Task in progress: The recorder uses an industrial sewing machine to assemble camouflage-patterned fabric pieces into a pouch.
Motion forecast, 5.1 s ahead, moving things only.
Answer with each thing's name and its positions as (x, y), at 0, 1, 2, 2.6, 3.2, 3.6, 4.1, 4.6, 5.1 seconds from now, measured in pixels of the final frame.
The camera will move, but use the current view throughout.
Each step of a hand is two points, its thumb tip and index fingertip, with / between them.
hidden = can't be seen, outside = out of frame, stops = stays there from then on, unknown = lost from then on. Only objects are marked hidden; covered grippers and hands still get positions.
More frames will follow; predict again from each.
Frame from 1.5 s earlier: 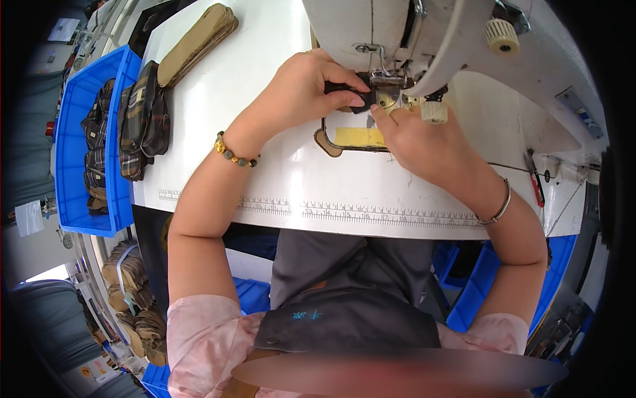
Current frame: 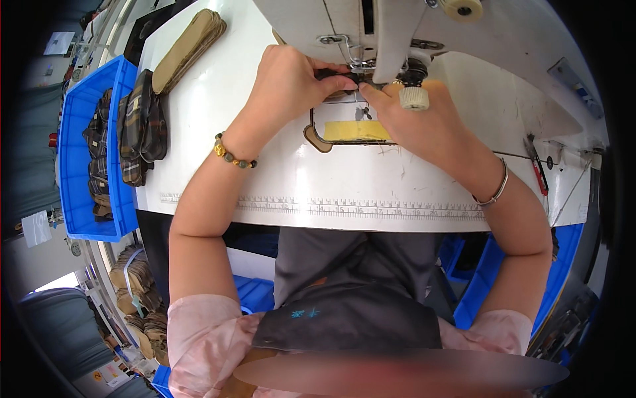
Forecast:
plaid fabric pouch with tan lining: (333, 80) (301, 88) (295, 85) (294, 85) (295, 84) (294, 79) (295, 83) (294, 90) (294, 84)
left hand: (345, 84)/(339, 67) (340, 84)/(332, 78) (323, 99)/(345, 86) (324, 96)/(345, 84) (331, 83)/(335, 75) (329, 83)/(338, 75) (320, 95)/(330, 88) (345, 102)/(355, 94) (328, 106)/(350, 101)
right hand: (383, 111)/(386, 109) (375, 131)/(376, 126) (366, 130)/(350, 104) (368, 129)/(349, 100) (368, 120)/(339, 93) (374, 115)/(348, 88) (367, 120)/(361, 114) (375, 110)/(381, 115) (377, 129)/(380, 124)

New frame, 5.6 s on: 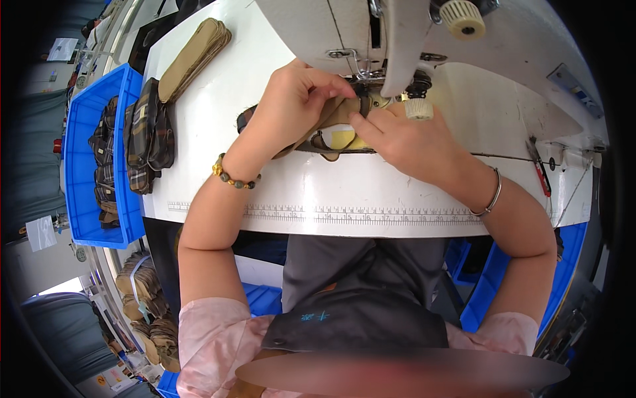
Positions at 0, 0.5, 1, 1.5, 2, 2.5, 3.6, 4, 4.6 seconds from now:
plaid fabric pouch with tan lining: (306, 117) (302, 109) (306, 112) (301, 110) (303, 109) (302, 111) (306, 116) (315, 126) (321, 135)
left hand: (329, 91)/(347, 91) (337, 106)/(349, 99) (346, 109)/(362, 99) (340, 112)/(354, 103) (342, 116)/(357, 107) (340, 115)/(356, 105) (334, 110)/(352, 99) (343, 110)/(354, 94) (336, 112)/(351, 98)
right hand: (378, 131)/(360, 113) (370, 139)/(359, 127) (378, 130)/(382, 129) (373, 137)/(369, 119) (378, 138)/(378, 131) (381, 138)/(380, 131) (380, 130)/(381, 128) (382, 122)/(381, 117) (379, 130)/(371, 125)

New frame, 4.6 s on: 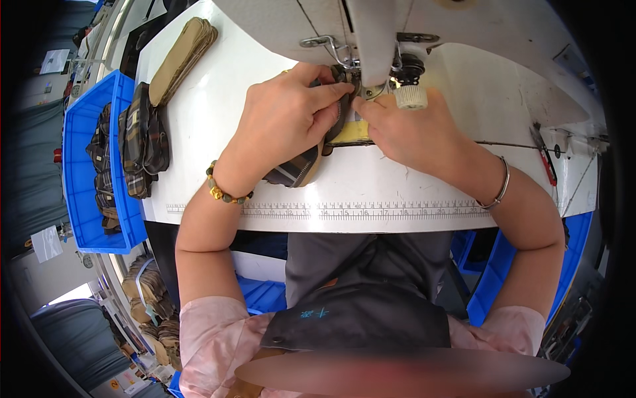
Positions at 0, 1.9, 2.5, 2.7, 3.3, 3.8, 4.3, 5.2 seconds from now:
plaid fabric pouch with tan lining: (313, 129) (334, 136) (332, 130) (332, 129) (328, 130) (329, 126) (334, 124) (334, 111)
left hand: (326, 104)/(342, 89) (312, 86)/(324, 74) (311, 161)/(318, 161) (320, 135)/(345, 131) (330, 133)/(346, 110) (324, 138)/(345, 123) (342, 142)/(358, 126) (342, 149)/(360, 133)
right hand: (374, 120)/(365, 116) (375, 117)/(380, 119) (373, 146)/(379, 144) (373, 136)/(378, 135) (370, 163)/(376, 159) (367, 178)/(367, 170) (371, 180)/(374, 162) (376, 182)/(378, 171)

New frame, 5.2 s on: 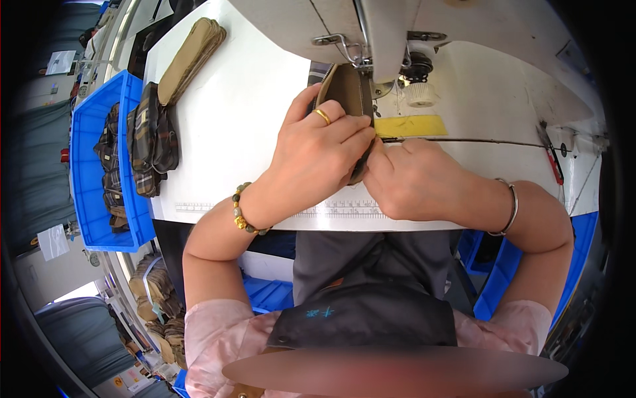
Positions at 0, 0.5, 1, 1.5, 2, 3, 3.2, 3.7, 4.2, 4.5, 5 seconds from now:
plaid fabric pouch with tan lining: (344, 109) (339, 88) (332, 93) (330, 93) (336, 92) (334, 89) (336, 89) (336, 88) (333, 71) (333, 76) (339, 75)
left hand: (352, 147)/(370, 132) (353, 110)/(364, 97) (341, 145)/(365, 114) (337, 136)/(344, 118) (352, 141)/(361, 133) (348, 137)/(354, 126) (351, 140)/(360, 128) (352, 137)/(365, 126) (355, 103)/(362, 99) (327, 103)/(352, 91) (337, 103)/(357, 97)
right hand: (386, 181)/(388, 169) (387, 144)/(395, 143) (384, 153)/(380, 142) (385, 155)/(388, 149) (387, 165)/(390, 157) (389, 162)/(373, 138) (390, 169)/(370, 139) (386, 169)/(381, 150) (386, 135)/(371, 111) (390, 129)/(366, 100) (382, 128)/(368, 108)

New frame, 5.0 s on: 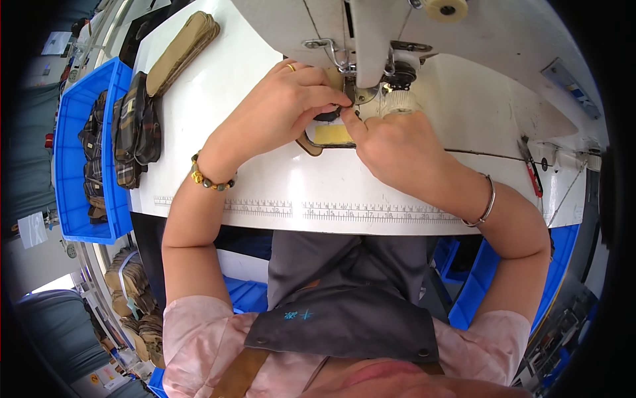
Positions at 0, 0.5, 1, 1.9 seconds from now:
left hand: (321, 107)/(341, 102) (311, 110)/(341, 102) (326, 97)/(339, 87) (301, 101)/(334, 84)
right hand: (363, 134)/(351, 113) (366, 138)/(348, 115) (364, 121)/(361, 115) (372, 129)/(365, 123)

